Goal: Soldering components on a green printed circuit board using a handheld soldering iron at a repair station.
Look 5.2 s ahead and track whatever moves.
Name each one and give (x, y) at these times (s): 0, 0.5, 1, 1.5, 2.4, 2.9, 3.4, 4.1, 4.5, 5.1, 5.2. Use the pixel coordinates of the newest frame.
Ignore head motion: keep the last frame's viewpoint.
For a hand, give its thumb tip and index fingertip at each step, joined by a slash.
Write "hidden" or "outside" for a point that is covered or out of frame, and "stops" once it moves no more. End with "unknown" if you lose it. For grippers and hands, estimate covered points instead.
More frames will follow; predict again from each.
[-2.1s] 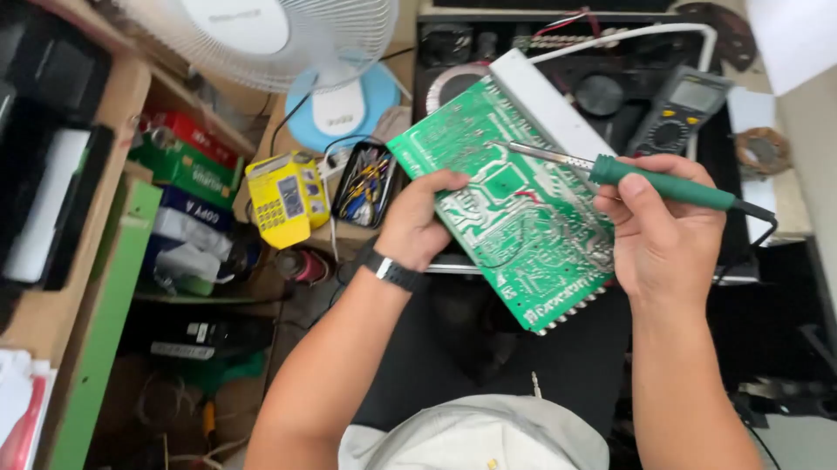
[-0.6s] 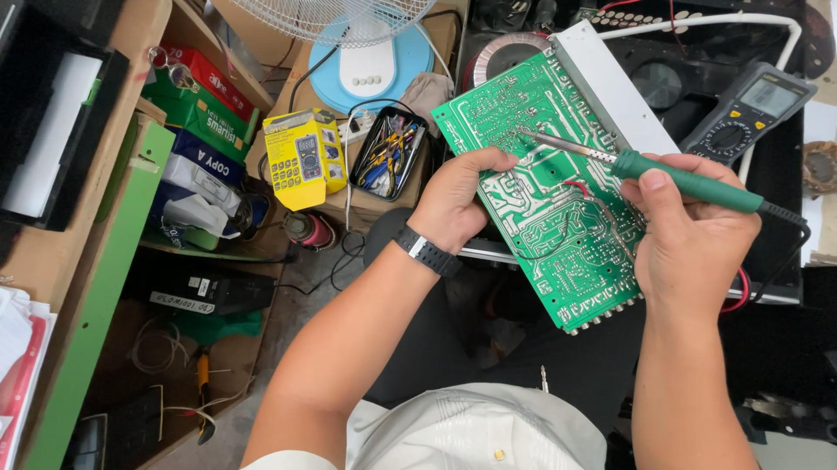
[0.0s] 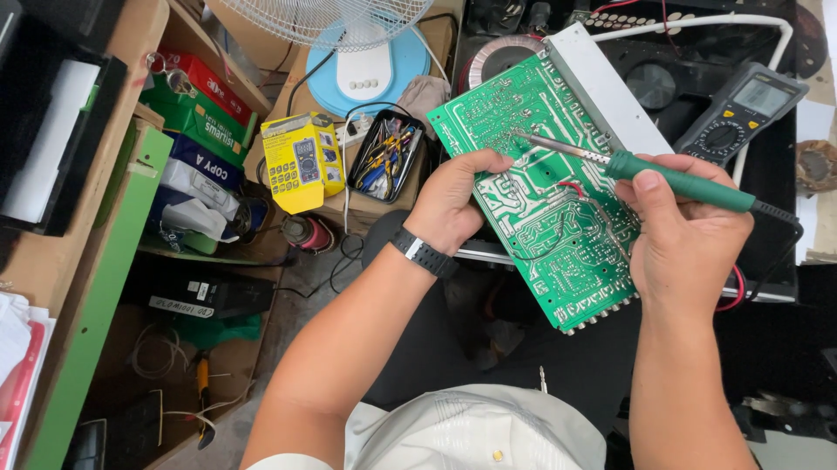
green-handled soldering iron: (642, 172) (640, 170) (639, 172) (640, 173) (637, 173) (649, 171) (649, 171) (647, 183) (572, 152) (528, 141) (531, 136)
left hand: (512, 163)/(498, 154) (511, 164)/(496, 156) (510, 164)/(498, 155) (509, 164)/(496, 155) (510, 163)/(498, 154) (510, 164)/(497, 152) (510, 163)/(497, 152) (506, 164)/(492, 155) (505, 165)/(495, 149) (487, 133)/(491, 127) (485, 129)/(491, 125)
right hand: (646, 169)/(658, 164) (643, 169)/(656, 163) (641, 170)/(654, 164) (644, 171)/(657, 165) (641, 170)/(654, 164) (653, 168)/(665, 163) (652, 169)/(664, 164) (624, 210)/(635, 201) (529, 197)/(543, 172) (514, 183)/(502, 153) (515, 179)/(503, 149)

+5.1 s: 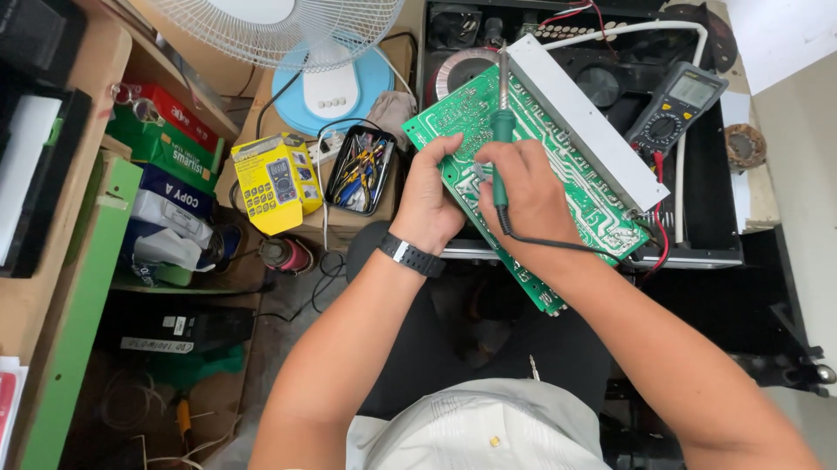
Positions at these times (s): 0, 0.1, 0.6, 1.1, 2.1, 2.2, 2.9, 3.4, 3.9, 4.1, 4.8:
green-handled soldering iron: (502, 141) (504, 136) (505, 136) (559, 144) (552, 146) (551, 145) (548, 146) (610, 171) (604, 171) (601, 173) (596, 174)
right hand: (493, 181)/(480, 154) (494, 177)/(480, 150) (496, 178)/(482, 153) (547, 183)/(532, 165) (536, 180)/(528, 166) (537, 180)/(528, 167) (537, 180)/(525, 166) (619, 184)/(620, 161) (607, 171)/(608, 159) (605, 172)/(606, 162) (599, 174)/(602, 162)

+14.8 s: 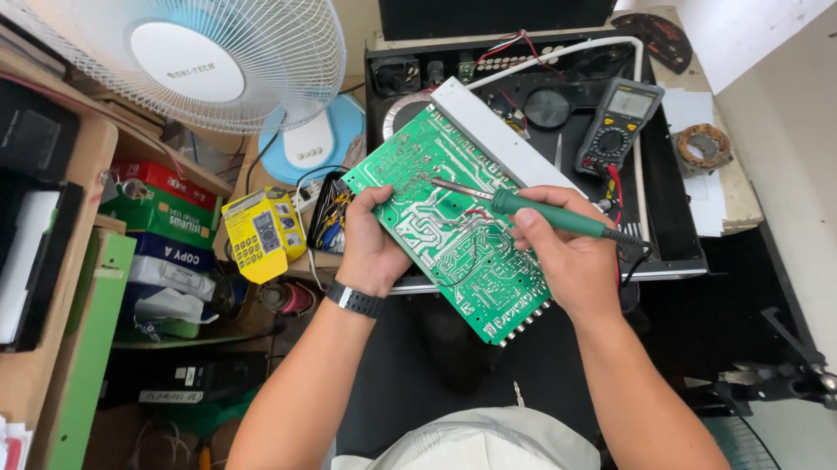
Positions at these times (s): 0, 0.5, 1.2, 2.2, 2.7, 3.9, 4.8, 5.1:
green-handled soldering iron: (524, 208) (523, 205) (525, 205) (532, 211) (529, 215) (431, 209) (436, 204) (480, 191)
thin piece of solder wire: hidden hidden hidden (432, 229) (418, 215) (398, 227) (410, 226) (391, 213)
left hand: (396, 185)/(412, 174) (395, 186)/(408, 175) (394, 189)/(404, 173) (435, 242)/(437, 227) (407, 216)/(417, 214) (392, 227)/(396, 219) (405, 229)/(407, 211) (386, 217)/(389, 217)
right hand: (518, 210)/(522, 195) (522, 208)/(526, 194) (526, 207)/(527, 192) (536, 214)/(539, 199) (537, 224)/(542, 202) (421, 235)/(426, 220) (422, 222)/(422, 218) (476, 193)/(475, 195)

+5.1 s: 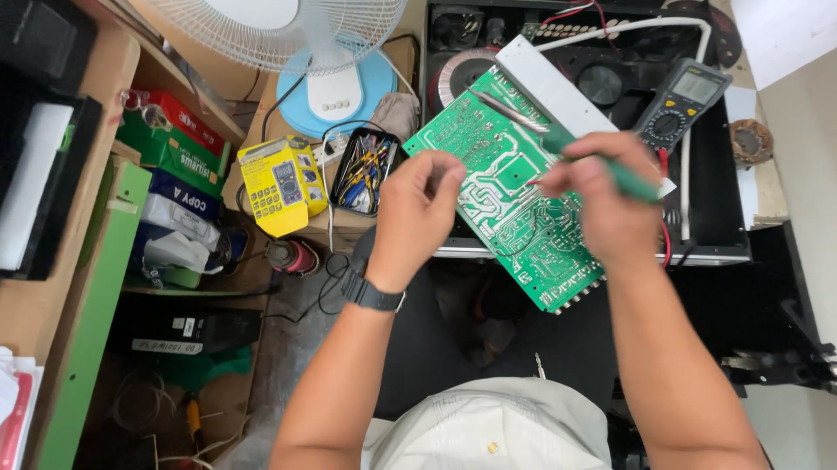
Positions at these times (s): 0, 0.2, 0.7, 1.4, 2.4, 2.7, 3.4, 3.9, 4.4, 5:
green-handled soldering iron: (577, 151) (611, 156) (602, 167) (590, 168) (587, 169) stops
right hand: (575, 152)/(566, 156) (605, 170)/(611, 143) (598, 168)/(606, 157) (583, 169)/(589, 157) (577, 173)/(584, 158) stops

